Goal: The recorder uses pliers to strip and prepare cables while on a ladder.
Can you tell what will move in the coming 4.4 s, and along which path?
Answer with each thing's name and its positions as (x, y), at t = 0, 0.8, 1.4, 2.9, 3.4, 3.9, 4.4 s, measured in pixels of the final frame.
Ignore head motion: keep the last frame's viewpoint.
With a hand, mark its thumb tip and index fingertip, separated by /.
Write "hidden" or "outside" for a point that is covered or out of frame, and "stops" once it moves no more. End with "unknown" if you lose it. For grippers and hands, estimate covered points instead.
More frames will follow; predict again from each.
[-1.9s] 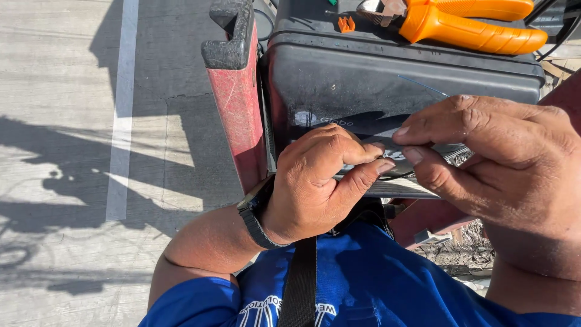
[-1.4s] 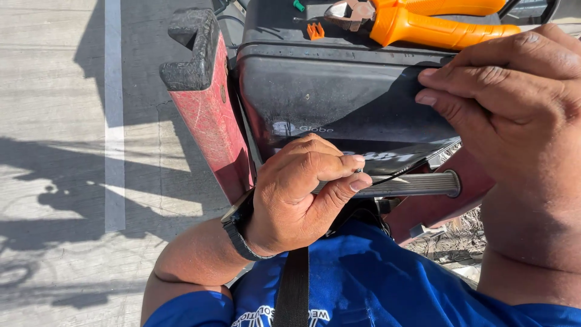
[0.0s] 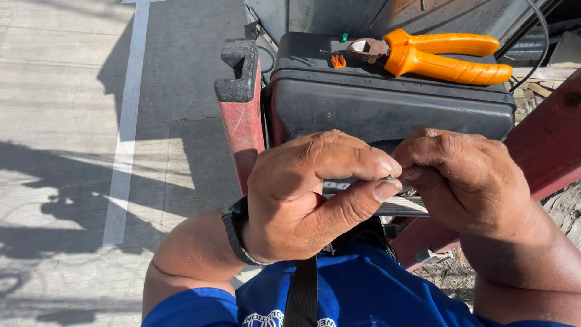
thin black fiber optic cable: (392, 178) (388, 170) (378, 179) (367, 181) (375, 183) (366, 173) (370, 139)
left hand: (388, 180)/(379, 155) (376, 175)/(375, 165) (368, 178)/(369, 174) (366, 179)/(359, 172) (369, 184)/(373, 176) (324, 164)/(321, 161) (296, 127)/(304, 137)
right hand: (395, 167)/(403, 158) (385, 179)/(400, 155) (359, 197)/(389, 169) (363, 186)/(377, 168) (367, 186)/(381, 174) (413, 177)/(425, 170) (444, 168)/(457, 152)

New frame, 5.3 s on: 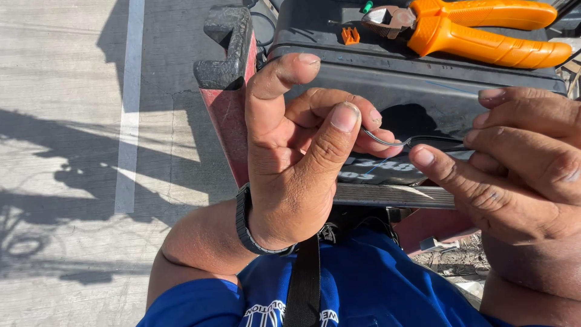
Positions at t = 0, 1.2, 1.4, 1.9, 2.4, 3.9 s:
thin black fiber optic cable: (405, 143) (440, 156) (448, 161) (433, 142) (425, 150) (396, 145)
left hand: (343, 119)/(315, 70) (408, 154)/(396, 121) (408, 160)/(401, 138) (410, 172)/(416, 158) (403, 170)/(408, 171) (382, 161)/(383, 157)
right hand: (419, 215)/(413, 169) (474, 166)/(501, 154) (458, 167)/(486, 156) (446, 153)/(463, 139) (437, 161)/(453, 136) (479, 86)/(509, 27)

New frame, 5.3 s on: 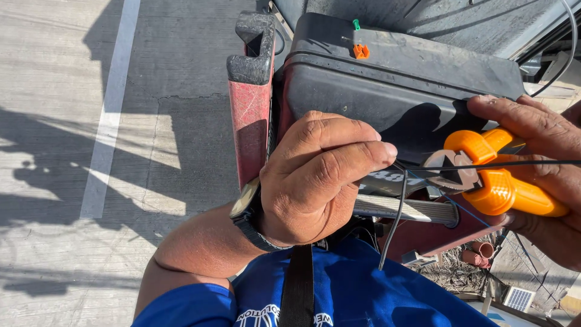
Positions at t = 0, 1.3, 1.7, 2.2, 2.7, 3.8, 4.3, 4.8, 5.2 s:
orange-handled cutting pliers: (499, 177) (496, 178) (495, 170) (502, 166) (476, 181) (473, 173) (518, 70) (475, 72) (470, 72)
thin black fiber optic cable: (402, 168) (423, 169) (421, 154) (392, 140) (405, 153) (399, 149) (388, 146) (374, 144) (372, 151)
left hand: (374, 152)/(385, 150) (407, 170)/(398, 162) (405, 167)/(400, 161) (393, 157)/(378, 148) (398, 168)/(384, 160) (399, 165)/(388, 163) (387, 162)/(376, 153) (383, 159)/(378, 136) (384, 162)/(364, 96)
right hand: (478, 213)/(466, 165) (476, 212)/(464, 167) (472, 220)/(471, 162) (490, 224)/(467, 170) (480, 232)/(455, 164) (473, 220)/(458, 159) (499, 125)/(530, 81) (471, 114)/(493, 65) (466, 117)/(490, 58)

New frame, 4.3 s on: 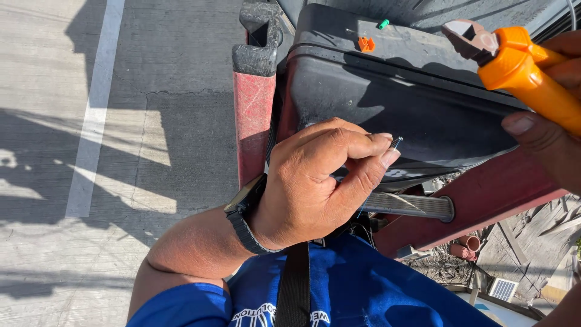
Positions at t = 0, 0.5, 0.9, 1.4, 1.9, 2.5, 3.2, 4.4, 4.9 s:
orange-handled cutting pliers: (522, 68) (481, 70) (475, 70) (491, 83) stops
thin black fiber optic cable: (396, 144) (382, 142) (379, 149) (386, 155) (392, 164) (389, 179) (395, 179) (382, 176) (383, 181)
left hand: (394, 160)/(383, 151) (391, 157)/(386, 134) (391, 160)/(373, 92) (399, 165)/(373, 94) (221, 173)/(230, 142) (383, 188)/(374, 175) (392, 187)/(390, 173) (371, 188)/(380, 179) (381, 187)/(384, 180)
right hand: (500, 124)/(530, 80) (474, 112)/(496, 63) (468, 115)/(494, 55) (373, 192)/(411, 158) (396, 157)/(413, 154) (388, 182)/(398, 180) (390, 185)/(407, 168) (369, 213)/(392, 186) (374, 198)/(394, 179)

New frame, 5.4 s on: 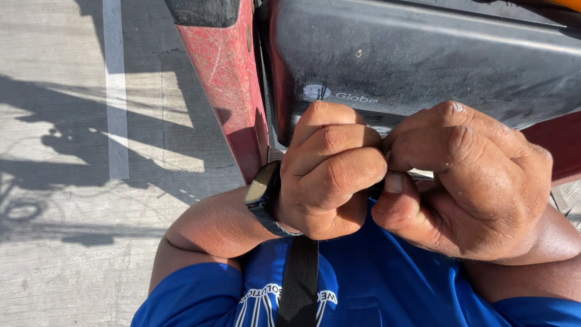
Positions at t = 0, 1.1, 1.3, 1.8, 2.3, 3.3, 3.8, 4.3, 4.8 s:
thin black fiber optic cable: (387, 160) (384, 92) (400, 69) outside outside (478, 13) (518, 38) (554, 1) outside
left hand: (389, 169)/(384, 160) (369, 68)/(354, 82) (377, 55)/(350, 27) unknown
right hand: (365, 187)/(400, 158) (445, 140)/(455, 79) (377, 136)/(449, 42) outside unknown

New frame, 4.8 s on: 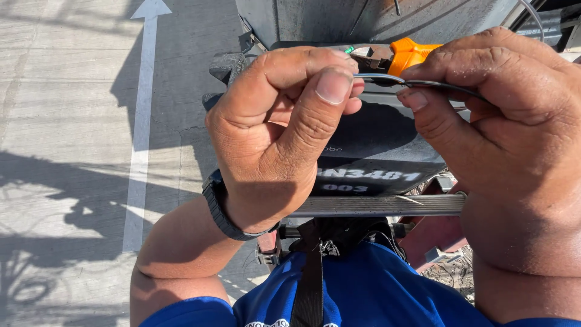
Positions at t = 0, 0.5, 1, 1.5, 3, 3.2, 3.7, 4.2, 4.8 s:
orange-handled cutting pliers: (419, 55) (419, 55) (419, 55) (419, 55) (429, 60) (461, 36) (489, 137) (452, 176) (473, 176)
thin black fiber optic cable: (405, 83) (424, 76) (405, 88) (402, 115) (368, 122) (350, 123) (363, 159) (394, 173) (401, 173)
left hand: (335, 97)/(333, 65) (340, 91)/(346, 76) (337, 98)/(338, 84) (388, 133)/(380, 129) (360, 149)/(357, 140) (352, 147)/(333, 137) (357, 163)/(348, 143) (379, 177)/(380, 159) (384, 176)/(383, 162)
right hand: (408, 97)/(421, 84) (438, 85)/(443, 69) (408, 97)/(417, 78) (451, 79)/(444, 72) (417, 98)/(440, 43) (435, 91)/(470, 45) (467, 176)/(457, 141) (444, 195)/(432, 157) (461, 198)/(458, 175)

